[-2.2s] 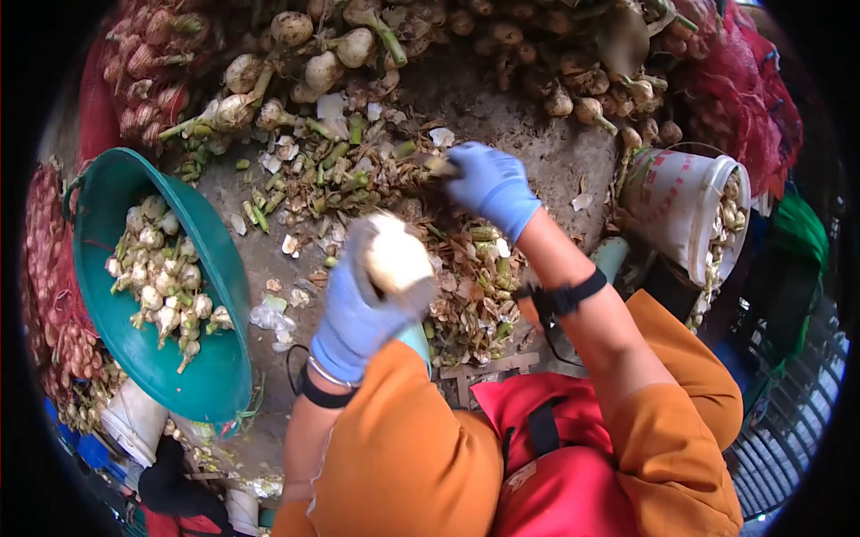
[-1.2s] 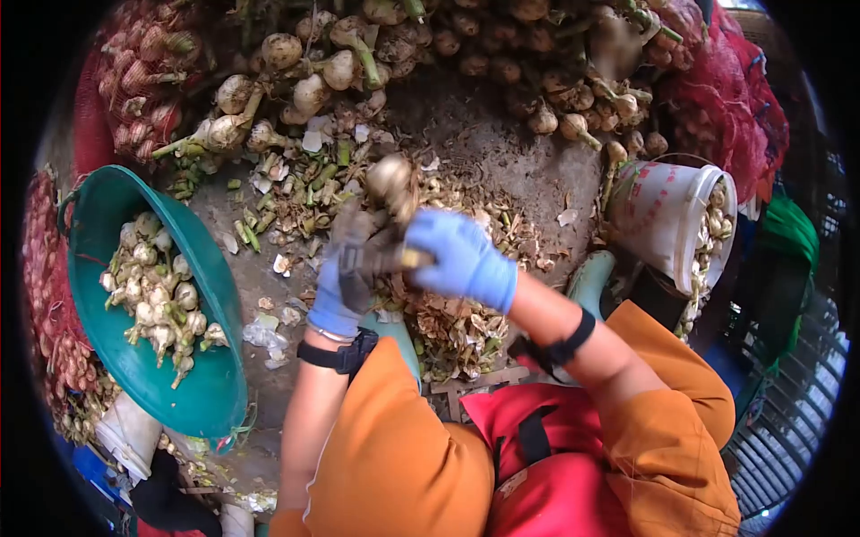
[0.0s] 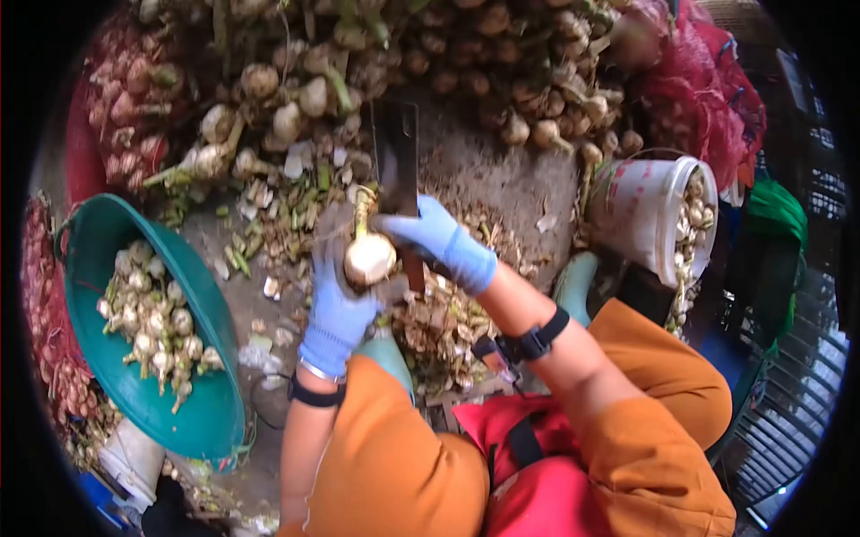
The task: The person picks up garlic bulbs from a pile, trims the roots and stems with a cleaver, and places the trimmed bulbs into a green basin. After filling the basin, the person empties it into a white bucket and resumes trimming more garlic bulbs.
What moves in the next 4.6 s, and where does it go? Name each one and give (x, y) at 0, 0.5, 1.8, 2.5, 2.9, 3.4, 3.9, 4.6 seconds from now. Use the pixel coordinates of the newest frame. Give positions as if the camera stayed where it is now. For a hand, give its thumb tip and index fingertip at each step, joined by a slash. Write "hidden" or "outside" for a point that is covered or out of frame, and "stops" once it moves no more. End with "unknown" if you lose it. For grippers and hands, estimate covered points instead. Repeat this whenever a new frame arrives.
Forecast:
cleaver: (396, 161) (486, 120) (358, 222) (360, 193) (348, 294) (361, 219) (392, 196) (390, 130)
garlic bulb: (370, 258) (152, 384) hidden hidden hidden hidden hidden hidden
garlic bulb: (515, 130) hidden (361, 264) (349, 238) (345, 253) (337, 276) (323, 274) (189, 379)
left hand: (391, 277)/(355, 226) (181, 281)/(213, 230) (376, 279)/(364, 239) (378, 260)/(341, 210) (374, 284)/(328, 237) (365, 302)/(341, 264) (280, 263)/(291, 234) (360, 257)/(334, 215)
right hand: (378, 228)/(378, 227) (509, 144)/(517, 131) (377, 244)/(377, 231) (380, 232)/(386, 218) (391, 268)/(391, 245) (399, 227)/(396, 217) (415, 216)/(419, 201) (417, 165)/(420, 145)

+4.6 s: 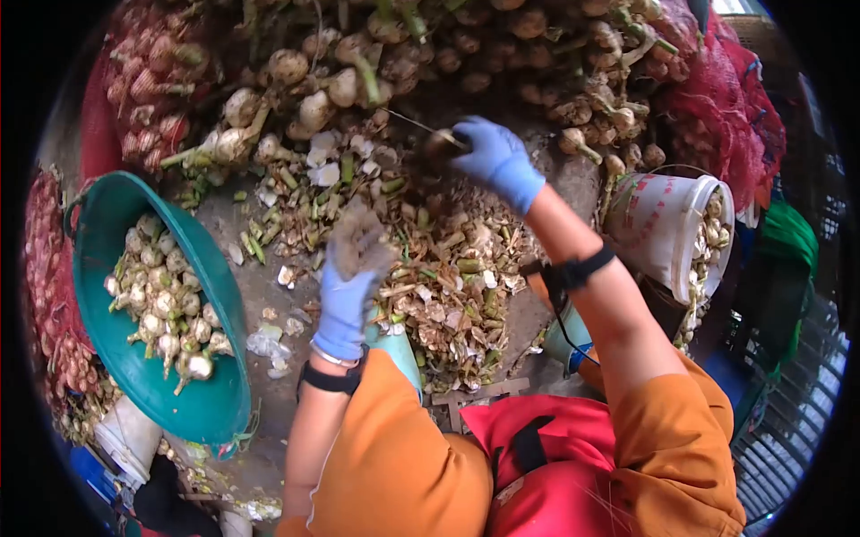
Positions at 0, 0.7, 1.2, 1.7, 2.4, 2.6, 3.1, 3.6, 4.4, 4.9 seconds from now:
cleaver: (419, 126) (368, 284) (413, 148) (301, 136) (366, 244) (343, 305) (380, 178) (388, 209) (340, 298) (336, 288)
garlic bulb: (433, 158) (362, 257) (367, 246) (126, 363) hidden hidden hidden hidden hidden hidden
garlic bulb: (344, 86) (344, 86) (344, 86) (344, 86) (342, 251) (342, 260) (350, 262) (163, 298) hidden hidden
garlic bulb: (314, 110) (314, 110) (314, 110) (314, 110) (314, 110) (314, 110) (314, 110) (258, 197) (338, 264) (322, 274)
left hand: (383, 253)/(358, 208) (388, 291)/(347, 245) (393, 277)/(357, 222) (203, 259)/(238, 221) (361, 271)/(342, 237) (383, 288)/(327, 242) (368, 266)/(339, 226) (265, 195)/(224, 179) (361, 293)/(333, 256) (342, 312)/(323, 264)
right hand: (444, 164)/(449, 144) (418, 265)/(411, 237) (392, 224)/(391, 221) (353, 146)/(354, 129) (381, 301)/(389, 283) (392, 280)/(391, 261) (367, 249)/(369, 242) (418, 243)/(426, 229) (392, 276)/(385, 250) (377, 263)/(376, 245)

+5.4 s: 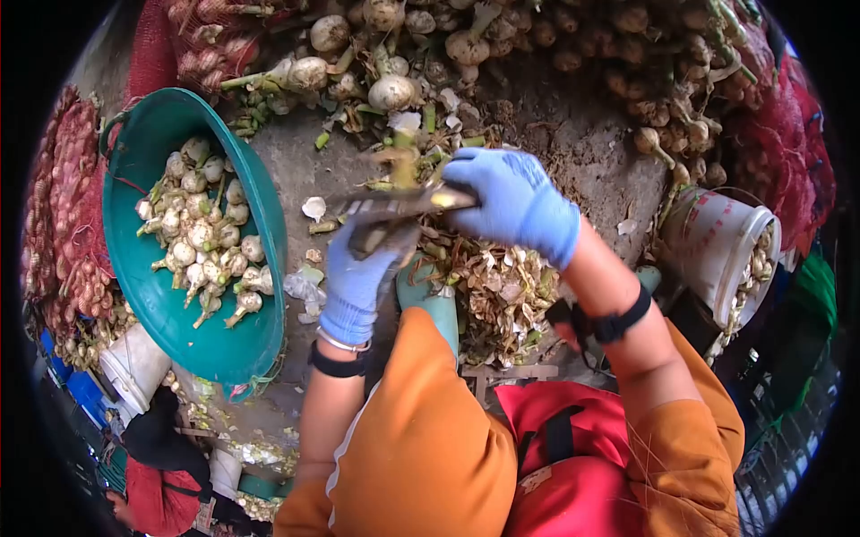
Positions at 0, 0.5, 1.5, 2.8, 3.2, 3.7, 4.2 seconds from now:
cleaver: (396, 204) (355, 141) (470, 124) (794, 278) (549, 198) (423, 260) (429, 216)
garlic bulb: (387, 231) (218, 235) hidden hidden hidden hidden hidden
garlic bulb: (392, 93) (394, 114) (439, 226) (763, 377) hidden hidden hidden
garlic bulb: (308, 74) (308, 74) (308, 74) (297, 67) (436, 191) (427, 223) (427, 245)
garlic bulb: hidden hidden hidden (330, 72) (334, 167) stops
left hand: (403, 232)/(389, 199) (350, 198)/(334, 170) (468, 274)/(405, 197) (343, 89)/(314, 54) (452, 206)/(422, 168) (463, 266)/(416, 205) (438, 239)/(416, 185)
right hand: (451, 209)/(454, 191) (400, 146)/(392, 124) (474, 177)/(473, 181) (780, 320)/(778, 321) (544, 221)/(548, 197) (478, 234)/(478, 206) (467, 211)/(459, 186)

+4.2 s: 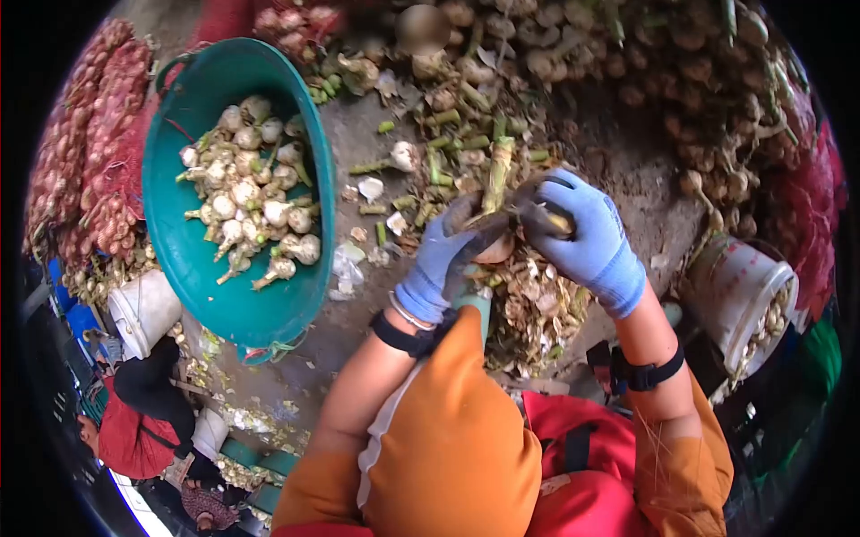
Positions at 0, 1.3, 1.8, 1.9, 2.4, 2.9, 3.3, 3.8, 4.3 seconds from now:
cleaver: (500, 215) (552, 134) (490, 76) (489, 71) (597, 125) (484, 265) (592, 131) (553, 134) (515, 257)
garlic bulb: (403, 156) (521, 223) (203, 207) hidden hidden hidden hidden hidden hidden
garlic bulb: hidden hidden hidden hidden (545, 148) (498, 209) (526, 245) (284, 178) hidden
garlic bulb: hidden hidden hidden hidden hidden (609, 78) (609, 78) (609, 78) (483, 195)
left hand: (506, 238)/(489, 183) (532, 261)/(511, 194) (291, 160)/(360, 119) (399, 155)/(446, 138) (516, 220)/(500, 182) (533, 255)/(498, 185) (547, 291)/(523, 207) (296, 173)/(351, 123) (509, 221)/(496, 187)
right hand: (536, 217)/(532, 193) (544, 190)/(541, 191) (547, 98)/(544, 86) (551, 92)/(548, 79) (562, 165)/(555, 162) (544, 245)/(545, 219) (574, 184)/(571, 186) (562, 153)/(563, 143) (526, 268)/(534, 254)

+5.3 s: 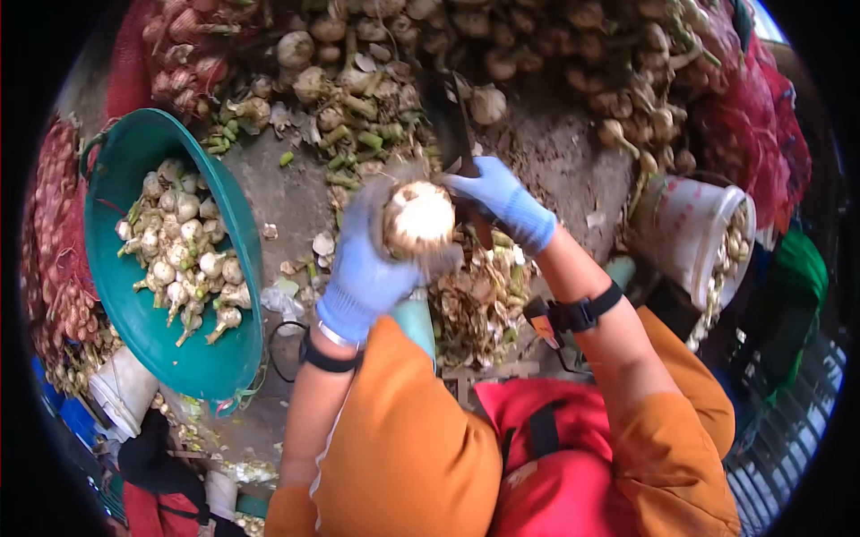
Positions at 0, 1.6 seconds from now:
cleaver: (450, 124) (395, 256)
garlic bulb: (486, 103) (399, 214)
left hand: (446, 259)/(401, 181) (392, 252)/(403, 213)
right hand: (445, 177)/(445, 187) (444, 233)/(440, 207)

